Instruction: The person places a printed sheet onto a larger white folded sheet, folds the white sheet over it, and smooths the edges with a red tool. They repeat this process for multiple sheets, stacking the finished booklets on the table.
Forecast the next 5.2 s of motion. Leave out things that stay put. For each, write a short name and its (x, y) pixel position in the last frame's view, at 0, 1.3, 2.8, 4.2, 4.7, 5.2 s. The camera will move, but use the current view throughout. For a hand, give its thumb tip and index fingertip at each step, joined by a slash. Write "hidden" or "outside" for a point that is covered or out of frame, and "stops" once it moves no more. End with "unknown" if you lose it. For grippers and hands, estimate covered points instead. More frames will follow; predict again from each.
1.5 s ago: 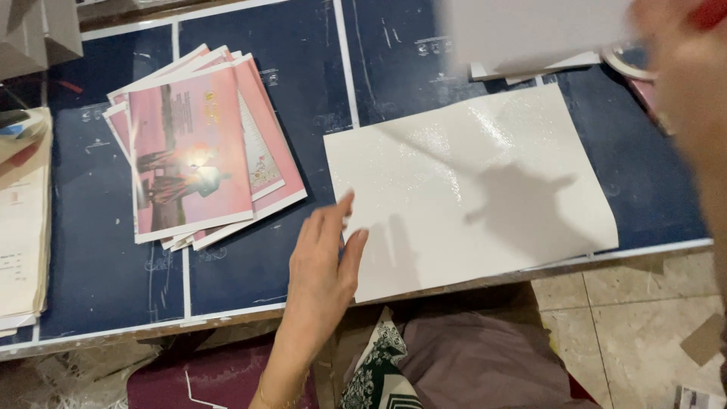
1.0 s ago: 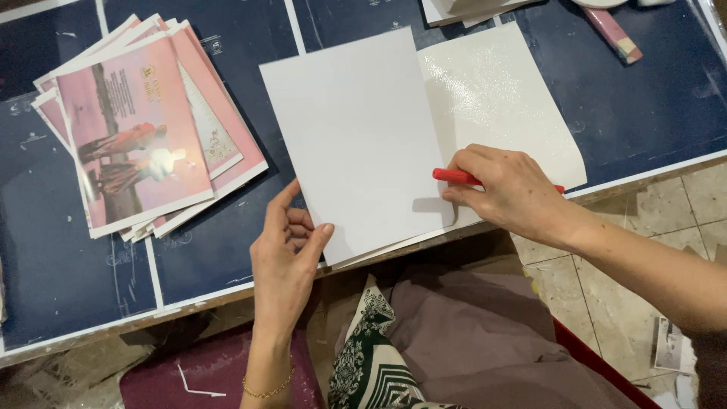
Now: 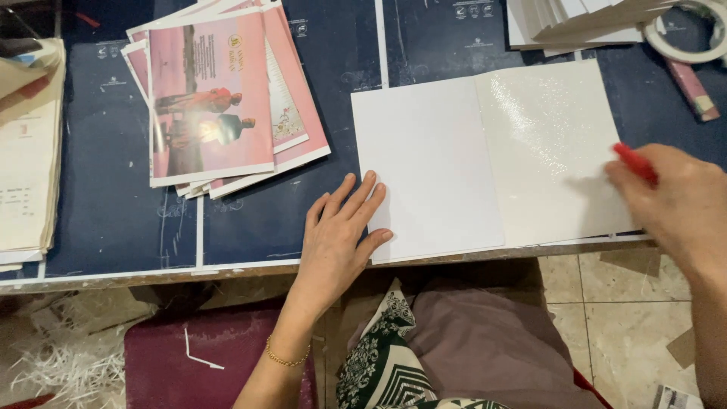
red stick tool: (638, 166) (469, 174) outside (595, 167) (521, 220) (537, 205)
pink printed invitation cover: (494, 159) (440, 155) (213, 82) (209, 92) stops
pink printed invitation cover: hidden hidden outside (459, 76) (436, 127) (445, 174)
left hand: (388, 232)/(384, 187) (405, 234)/(393, 176) (213, 115)/(199, 82) (303, 108)/(336, 88) (417, 213)/(395, 161) (396, 223)/(386, 181)
right hand: (602, 173)/(619, 168) (426, 181)/(404, 177) outside (576, 132)/(585, 142) (473, 215)/(479, 211) (496, 213)/(503, 215)

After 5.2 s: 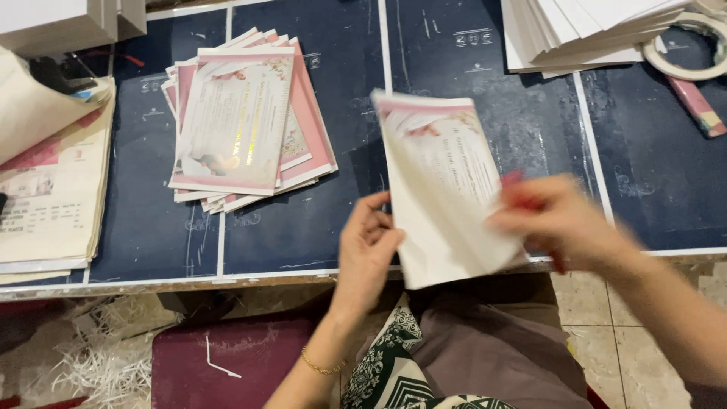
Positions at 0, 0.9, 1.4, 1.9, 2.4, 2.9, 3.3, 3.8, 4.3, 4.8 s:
red stick tool: (534, 216) outside outside outside (609, 204) (602, 205) (595, 203) (606, 210) (659, 301) (621, 215)
pink printed invitation cover: (234, 119) (252, 116) (292, 76) (297, 82) stops
pink printed invitation cover: (445, 187) (519, 175) (519, 175) (533, 189) (627, 141) (591, 142) (591, 142) (567, 150) (585, 194) (504, 172)
white insert board: hidden outside outside (656, 99) (490, 149) (478, 166) (470, 172) (474, 175) (502, 197) hidden
stack of pink invitations: (250, 125) (256, 134) (294, 99) (305, 104) stops
left hand: (399, 233)/(390, 194) (231, 144)/(190, 142) (254, 109)/(227, 115) (439, 233)/(416, 197) (452, 229)/(430, 187) (431, 237)/(420, 188) (427, 233)/(422, 183) (440, 248)/(435, 189) (458, 263)/(455, 208) (470, 238)/(467, 186)
right hand: (494, 224)/(501, 226) outside outside (698, 156)/outside (564, 214)/(578, 196) (547, 213)/(554, 192) (544, 214)/(553, 186) (555, 221)/(544, 193) (646, 286)/(629, 278) (545, 239)/(535, 182)

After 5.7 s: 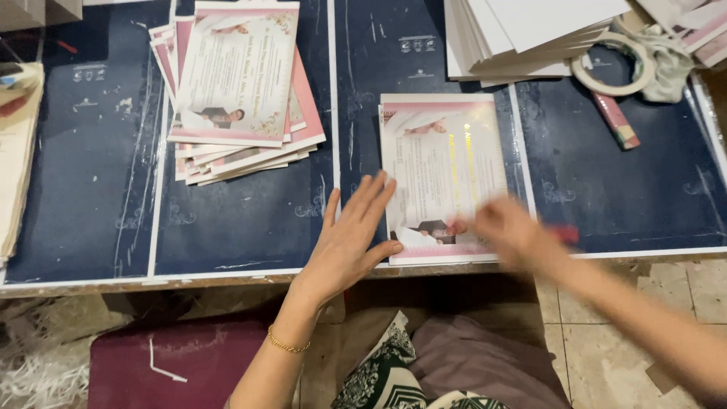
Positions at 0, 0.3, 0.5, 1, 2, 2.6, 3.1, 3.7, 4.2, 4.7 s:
red stick tool: (517, 231) (422, 109) (422, 134) (597, 202) (561, 164) stops
pink printed invitation cover: (445, 176) (449, 180) (450, 178) (458, 210) (251, 124) (344, 104) (365, 121) (386, 106) (388, 129) (387, 99)
stack of pink invitations: (243, 94) (243, 94) (243, 94) (243, 94) (260, 109) (338, 91) (363, 102) (379, 81) (394, 94) (387, 73)
left hand: (404, 248)/(395, 183) (400, 243)/(401, 193) (406, 254)/(405, 205) (411, 268)/(420, 269) (216, 85)/(207, 103) (293, 91)/(259, 62) (312, 95)/(296, 78) (331, 87)/(287, 62) (328, 135)/(237, 50) (367, 152)/(304, 101)
right hand: (474, 219)/(455, 214) (387, 92)/(381, 106) (410, 128)/(375, 124) (568, 183)/(559, 166) (291, 77)/(321, 79) (385, 91)/(408, 51) (396, 96)/(411, 66) (428, 67)/(464, 33) (468, 113)/outside (411, 156)/(422, 93)

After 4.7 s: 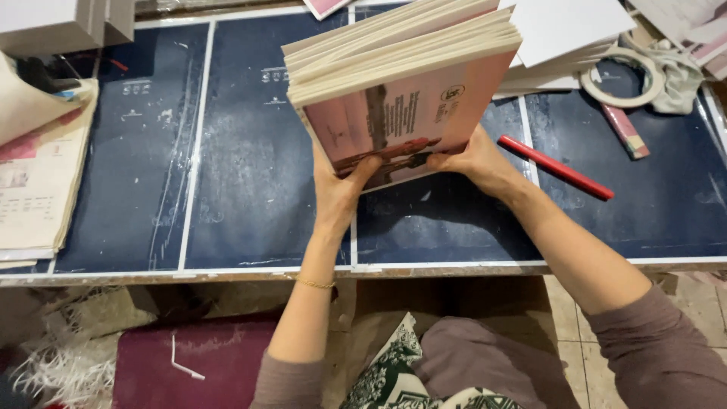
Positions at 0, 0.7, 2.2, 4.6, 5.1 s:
red stick tool: (557, 167) (551, 171) (435, 252) hidden (501, 222)
pink printed invitation cover: (403, 119) (178, 161) (139, 173) stops
stack of pink invitations: (403, 97) (178, 161) (145, 173) stops
pink printed invitation cover: hidden hidden (437, 169) (475, 198) (518, 174)
white insert board: hidden hidden (553, 16) hidden (413, 183)
left hand: (384, 166)/(329, 120) (164, 180)/(143, 189) (422, 228)/(412, 235) (371, 219)/(370, 202) (356, 223)/(347, 184)
right hand: (425, 172)/(436, 114) (535, 180)/(546, 148) (420, 275)/(439, 242) unknown

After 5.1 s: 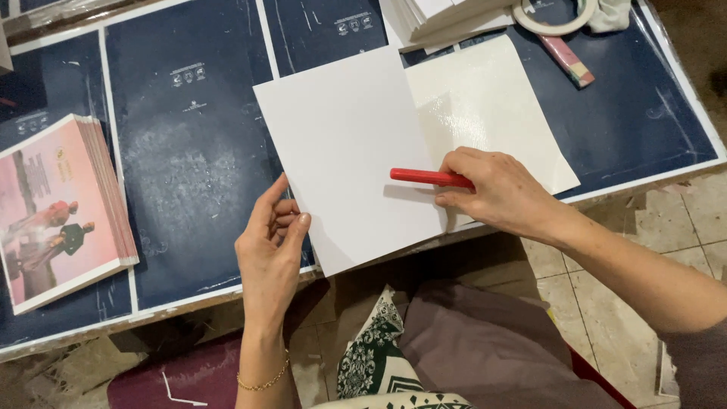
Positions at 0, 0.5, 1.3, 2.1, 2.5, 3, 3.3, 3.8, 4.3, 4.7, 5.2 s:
red stick tool: (449, 180) (438, 182) (444, 177) (529, 257) (498, 147) (438, 178) (436, 179) (446, 182) (425, 182) (327, 138) outside
pink printed invitation cover: (477, 119) (477, 119) (477, 119) (440, 175) (430, 132) (379, 150) (378, 151) (377, 149) (357, 165) (364, 168) (357, 186)
white insert board: (350, 157) (353, 161) (351, 172) (371, 195) (372, 161) hidden hidden hidden hidden hidden hidden
left hand: (301, 214)/(280, 174) (310, 208)/(293, 171) (314, 213)/(299, 173) (356, 260)/(328, 205) (360, 213)/(336, 171) (325, 198)/(315, 158) (327, 212)/(304, 157) (354, 236)/(327, 176) (347, 247)/(321, 187) (343, 250)/(339, 215) (334, 266)/(340, 245)
right hand: (441, 199)/(443, 182) (435, 198)/(439, 181) (436, 193)/(445, 177) (501, 265)/(492, 247) (475, 179)/(460, 153) (408, 211)/(418, 148) (404, 213)/(414, 150) (404, 216)/(413, 153) (403, 184)/(377, 186) (310, 136)/(285, 142) (290, 0)/outside

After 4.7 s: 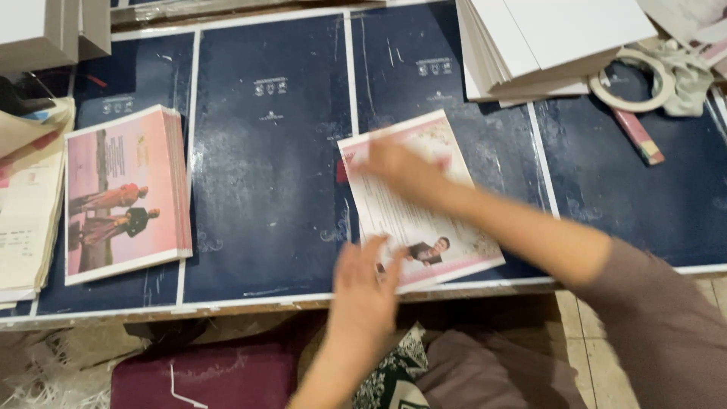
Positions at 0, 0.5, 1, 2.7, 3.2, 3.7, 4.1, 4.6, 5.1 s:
red stick tool: (392, 168) (388, 35) (399, 6) (659, 153) (609, 182) (555, 214) (509, 241) stops
pink printed invitation cover: (420, 202) (418, 219) (125, 166) (129, 175) stops
pink printed invitation cover: hidden outside outside (465, 192) (473, 197) (523, 178) stops
white insert board: hidden hidden hidden hidden hidden (551, 65) (398, 184) (404, 200) (408, 201)
left hand: (393, 279)/(398, 246) (391, 296)/(400, 276) (112, 272)/(101, 236) (354, 256)/(349, 225) (355, 261)/(365, 247) (350, 244)/(352, 236) (353, 256)/(339, 208) (356, 258)/(346, 217) (356, 257)/(344, 213)
right hand: (375, 163)/(353, 165) (380, 38)/(381, 31) (386, 12)/(379, 4) (627, 161)/(639, 156) unknown

